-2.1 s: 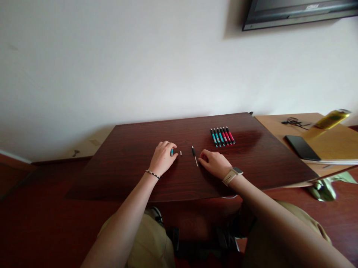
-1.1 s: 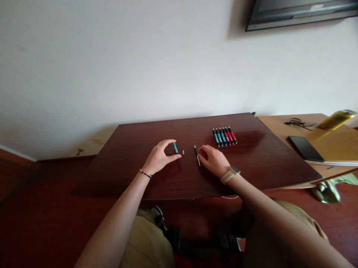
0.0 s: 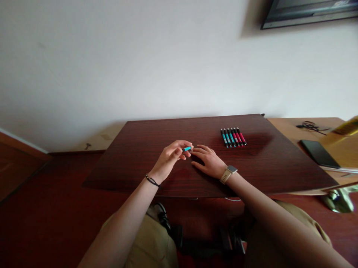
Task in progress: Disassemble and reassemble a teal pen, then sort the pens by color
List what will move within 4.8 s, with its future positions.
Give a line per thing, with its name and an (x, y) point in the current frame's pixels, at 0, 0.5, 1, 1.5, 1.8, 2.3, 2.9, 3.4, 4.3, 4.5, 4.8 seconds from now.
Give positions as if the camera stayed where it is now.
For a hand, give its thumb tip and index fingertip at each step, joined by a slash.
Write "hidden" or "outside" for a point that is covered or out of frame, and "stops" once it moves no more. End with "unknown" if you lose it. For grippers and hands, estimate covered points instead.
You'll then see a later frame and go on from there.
teal pen (barrel): (187, 149) (188, 150) (192, 152) (193, 152) (192, 150) (193, 152) (195, 153) (195, 158) (189, 148) (194, 148) (198, 153)
pen refill with black grip: (209, 149) (209, 149) (209, 149) (209, 149) (209, 149) (209, 149) (209, 149) (209, 149) (212, 151) (214, 144) (221, 136)
left hand: (180, 148)/(190, 146) (184, 144)/(190, 148) (190, 148)/(195, 151) (192, 149)/(195, 150) (189, 147)/(192, 146) (195, 151)/(193, 144) (202, 165)/(195, 141) (198, 168)/(198, 148) (190, 155)/(193, 137) (191, 156)/(196, 143) (196, 159)/(201, 154)
right hand: (193, 163)/(189, 153) (196, 164)/(189, 153) (197, 166)/(189, 157) (197, 165)/(189, 154) (197, 164)/(189, 152) (197, 164)/(190, 151) (200, 164)/(191, 149) (204, 157)/(198, 147) (209, 150)/(209, 144) (211, 144)/(211, 139) (218, 138)/(221, 135)

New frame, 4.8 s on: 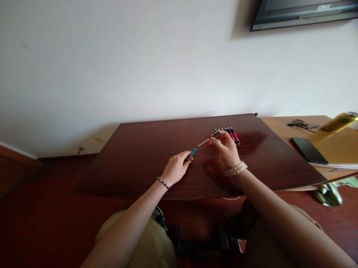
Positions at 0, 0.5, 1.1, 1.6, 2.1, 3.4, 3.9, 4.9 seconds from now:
teal pen (barrel): (192, 154) (194, 153) (191, 152) (192, 153) (192, 154) (191, 153) (191, 153) (193, 147)
pen refill with black grip: (210, 139) (204, 144) (203, 148) (204, 150) hidden hidden hidden hidden
left hand: (190, 161)/(195, 156) (193, 159)/(196, 154) (189, 155)/(193, 153) (189, 155)/(193, 154) (190, 157)/(193, 155) (188, 156)/(192, 153) (189, 155)/(191, 154) (181, 148)/(184, 145)
right hand: (211, 139)/(215, 136) (201, 148)/(203, 144) (199, 152)/(198, 148) (198, 154)/(199, 150) (199, 151)/(202, 159) (200, 148)/(203, 157) (201, 148)/(204, 157) (205, 144)/(205, 150)

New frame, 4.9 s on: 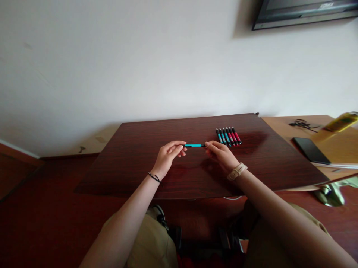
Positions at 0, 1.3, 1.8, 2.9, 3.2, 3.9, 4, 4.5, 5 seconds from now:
right hand: (206, 143)/(207, 150) (213, 139)/(212, 140) (211, 140)/(210, 140) (210, 142)/(207, 143) (209, 144)/(206, 144) (209, 144)/(207, 140) (209, 144)/(207, 141) (210, 140)/(210, 151) (209, 141)/(209, 152)

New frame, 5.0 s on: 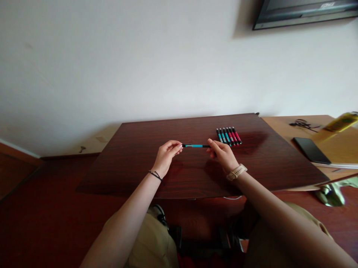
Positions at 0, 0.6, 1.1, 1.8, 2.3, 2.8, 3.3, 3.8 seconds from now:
teal pen (barrel): (195, 146) (193, 144) (194, 146) (194, 145) (194, 146) (195, 145) (206, 143) (202, 150)
left hand: (182, 146)/(181, 145) (181, 145)/(181, 144) (181, 145)/(181, 145) (182, 146)/(181, 145) (181, 146)/(180, 146) (183, 146)/(181, 147) (201, 158)/(198, 154) (199, 139)/(198, 136)
right hand: (209, 141)/(209, 152) (207, 143)/(208, 149) (208, 142)/(209, 151) (208, 142)/(208, 148) (208, 142)/(210, 151) (211, 140)/(210, 151) (206, 145)/(205, 146) (204, 153)/(202, 151)

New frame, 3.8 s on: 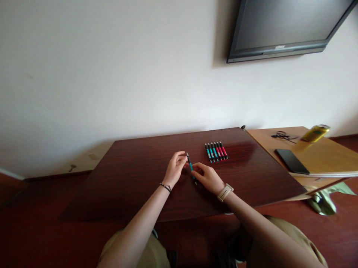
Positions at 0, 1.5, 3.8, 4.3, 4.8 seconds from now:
teal pen (barrel): (191, 168) (205, 153) (205, 153) (205, 153) (201, 146)
left hand: (187, 159)/(187, 155) (203, 142)/(203, 144) unknown
right hand: (192, 172)/(191, 169) (207, 161)/(211, 158) (186, 208)/(197, 210) (186, 211)/(196, 211) (186, 212)/(197, 210)

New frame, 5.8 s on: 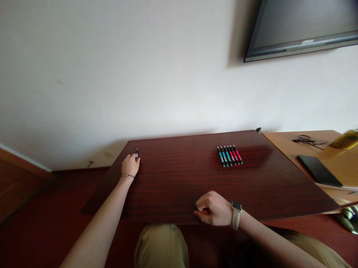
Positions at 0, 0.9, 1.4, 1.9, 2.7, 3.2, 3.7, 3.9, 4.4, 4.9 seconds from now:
teal pen: (221, 156) (221, 156) (220, 152) (168, 152) (140, 156) stops
left hand: (139, 158)/(138, 157) (204, 161)/(201, 156) (221, 162)/(217, 162) (166, 159)/(163, 162) (141, 163)/(138, 166) (139, 163)/(135, 166) (138, 164)/(135, 167) (138, 164)/(135, 167) (154, 166)/(149, 170) (226, 164)/(217, 165)
right hand: (197, 214)/(210, 215) (198, 216)/(210, 216) (208, 201)/(220, 203) (206, 199)/(217, 202) (200, 199)/(210, 201) (200, 199)/(210, 201) (200, 200)/(210, 201) (200, 200)/(210, 202) (200, 200)/(210, 201) (208, 195)/(221, 199)

